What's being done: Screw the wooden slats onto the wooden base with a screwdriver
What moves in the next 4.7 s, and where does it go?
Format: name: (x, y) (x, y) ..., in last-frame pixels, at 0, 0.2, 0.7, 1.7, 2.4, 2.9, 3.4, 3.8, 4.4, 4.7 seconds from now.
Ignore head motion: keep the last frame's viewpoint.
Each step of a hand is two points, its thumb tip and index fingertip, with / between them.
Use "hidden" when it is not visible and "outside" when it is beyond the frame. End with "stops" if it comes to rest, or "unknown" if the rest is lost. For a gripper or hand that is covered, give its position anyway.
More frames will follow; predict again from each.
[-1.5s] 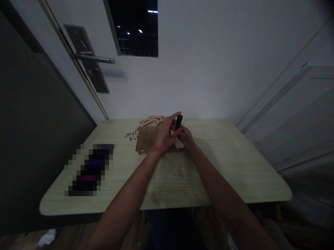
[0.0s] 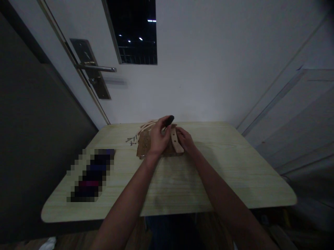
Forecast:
black-handled screwdriver: (168, 122) (172, 126) (183, 129) (187, 130) (188, 130) (189, 130) (188, 130) (187, 131) (186, 134) (187, 134)
curved wooden slat: hidden hidden hidden (151, 124) (160, 132) (169, 140) (168, 140) (168, 145) (168, 151) (168, 152)
left hand: (170, 125)/(171, 116) (171, 127)/(175, 124) (172, 129)/(173, 124) (142, 130)/(140, 129) unknown
right hand: (176, 131)/(172, 129) (183, 126)/(178, 123) (178, 128)/(175, 127) (185, 125)/(180, 130) (185, 126)/(180, 131) (185, 126)/(180, 131) (184, 125)/(180, 130) (184, 125)/(182, 133) (185, 127)/(182, 136) (187, 128)/(183, 137)

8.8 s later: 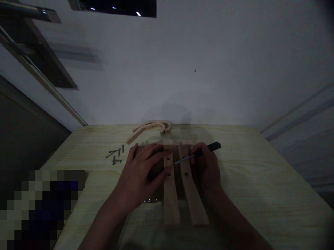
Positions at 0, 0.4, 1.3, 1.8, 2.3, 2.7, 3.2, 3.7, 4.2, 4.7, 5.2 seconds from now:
black-handled screwdriver: (201, 152) (201, 152) (201, 152) (201, 152) (200, 152) (200, 152) (201, 151) (205, 149) (205, 150) (203, 150) (211, 148)
small metal screw: hidden hidden hidden hidden hidden hidden hidden hidden (132, 145) (181, 147) (169, 152)
left hand: (165, 169)/(171, 154) (166, 168)/(171, 154) (166, 169)/(171, 154) (166, 168)/(171, 154) (166, 168)/(171, 154) (164, 166)/(169, 153) (124, 143)/(130, 140) (116, 159)/(122, 155) (127, 146)/(131, 145) (179, 150)/(182, 146) (168, 154)/(171, 152)
right hand: (202, 143)/(193, 153) (201, 143)/(193, 154) (201, 143)/(193, 153) (202, 143)/(193, 153) (201, 143)/(193, 154) (202, 143)/(193, 153) (201, 143)/(193, 152) (204, 141)/(196, 149) (204, 142)/(196, 150) (202, 144)/(196, 151) (211, 140)/(205, 148)

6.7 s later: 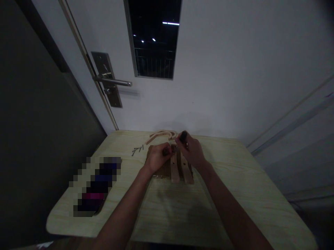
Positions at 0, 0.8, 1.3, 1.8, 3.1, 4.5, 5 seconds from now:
right hand: (176, 139)/(179, 141) (172, 139)/(175, 142) (175, 137)/(175, 132) (180, 141)/(170, 132) (177, 139)/(172, 132) (176, 141)/(171, 132) (177, 140)/(170, 134)

